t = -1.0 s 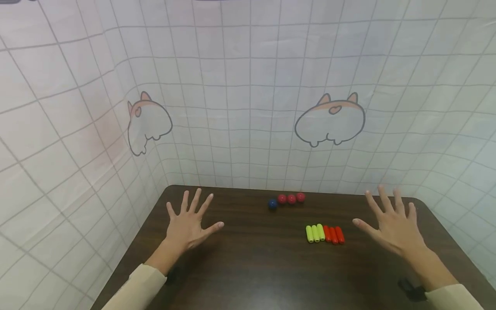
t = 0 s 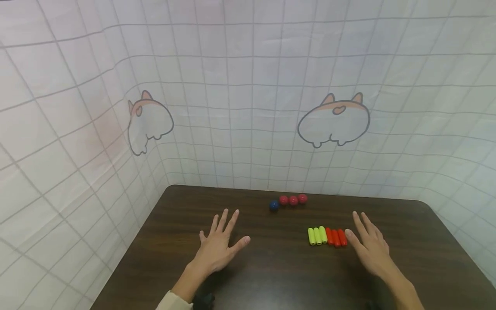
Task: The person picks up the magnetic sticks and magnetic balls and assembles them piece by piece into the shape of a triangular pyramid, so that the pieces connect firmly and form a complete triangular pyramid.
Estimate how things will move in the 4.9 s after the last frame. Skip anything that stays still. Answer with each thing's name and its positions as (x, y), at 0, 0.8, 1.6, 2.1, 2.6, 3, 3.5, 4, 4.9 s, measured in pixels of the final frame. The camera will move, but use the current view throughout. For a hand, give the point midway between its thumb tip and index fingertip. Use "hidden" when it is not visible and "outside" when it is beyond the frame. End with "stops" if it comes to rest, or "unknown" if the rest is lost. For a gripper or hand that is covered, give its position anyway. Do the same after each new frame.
blue magnetic ball: (274, 206) (274, 206) (274, 206) (274, 206) (274, 205) (274, 204) (275, 206) (274, 208) (269, 217)
red magnetic stick: (343, 238) (343, 238) (342, 236) (345, 235) (347, 235) (351, 231) (347, 229) (341, 228) (324, 227)
left hand: (242, 221) (250, 199) (261, 202) (262, 203) (271, 203) (273, 202) (275, 203) (274, 205) (269, 214)
right hand: (346, 218) (347, 205) (340, 222) (343, 225) (344, 228) (345, 228) (342, 226) (336, 226) (320, 224)

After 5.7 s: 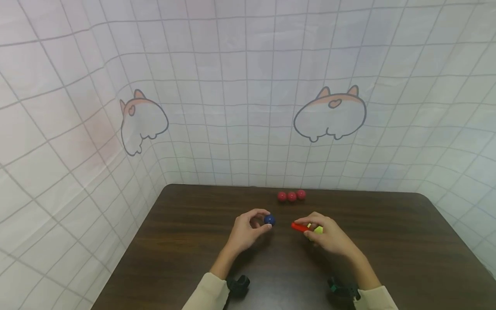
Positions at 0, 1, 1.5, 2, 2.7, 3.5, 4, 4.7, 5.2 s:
blue magnetic ball: (270, 220) (277, 229) (277, 231) (276, 232) (269, 232) (255, 230) (253, 229) stops
red magnetic stick: (300, 227) (293, 232) (292, 233) (290, 235) (284, 231) (269, 229) (266, 228) stops
left hand: (269, 218) (277, 227) (277, 228) (277, 230) (273, 230) (259, 228) (256, 228) stops
right hand: (297, 226) (290, 231) (290, 231) (289, 232) (291, 227) (312, 216) (320, 209) (306, 193) (301, 191)

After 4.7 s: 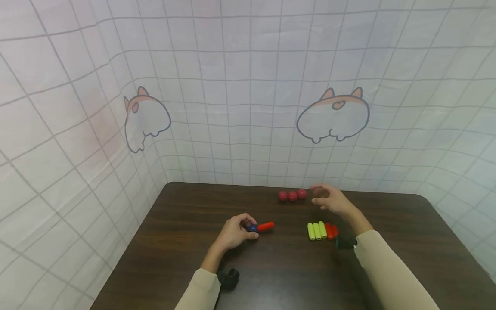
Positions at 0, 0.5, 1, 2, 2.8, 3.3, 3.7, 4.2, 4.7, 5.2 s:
red magnetic ball: (302, 195) (302, 195) (302, 195) (307, 197) (308, 204) (304, 210) (296, 213) (288, 220) (282, 223) (280, 224)
right hand: (308, 193) (302, 191) (298, 192) (304, 196) (303, 205) (298, 210) (291, 212) (283, 219) (278, 221) (277, 223)

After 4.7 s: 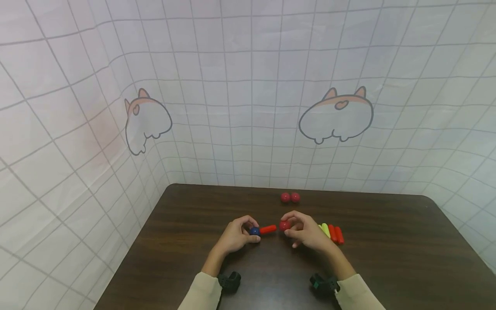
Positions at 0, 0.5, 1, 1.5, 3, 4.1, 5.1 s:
blue magnetic ball: (255, 232) (255, 232) (256, 233) (257, 235) (257, 242) stops
red magnetic ball: (284, 226) (282, 227) (284, 227) (284, 229) (275, 224) stops
right hand: (281, 223) (280, 225) (281, 225) (281, 226) (328, 202) (335, 226) (334, 231)

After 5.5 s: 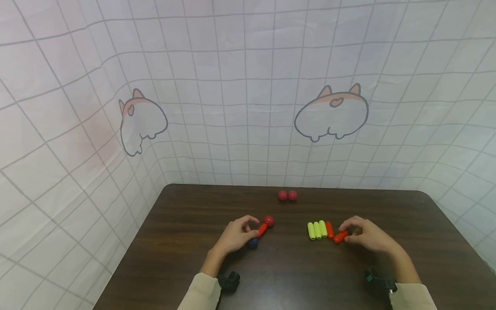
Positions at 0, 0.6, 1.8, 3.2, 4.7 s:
blue magnetic ball: (253, 244) (253, 243) (254, 245) (256, 251) (275, 258)
red magnetic stick: (261, 231) (262, 230) (261, 231) (260, 236) (266, 244)
red magnetic ball: (269, 221) (269, 221) (267, 222) (263, 223) (259, 231)
red magnetic stick: (341, 237) (344, 240) (319, 222) (273, 228) (271, 233)
right hand: (337, 232) (338, 236) (314, 220) (272, 226) (273, 229)

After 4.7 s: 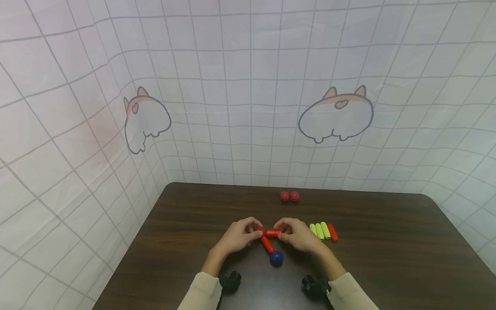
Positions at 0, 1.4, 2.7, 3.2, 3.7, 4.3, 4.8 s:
red magnetic ball: (295, 196) (295, 196) (295, 196) (293, 197) (298, 199) (302, 199) (302, 209)
right hand: (275, 229) (300, 208) (293, 195) (290, 195) (294, 198) (298, 199) (298, 209)

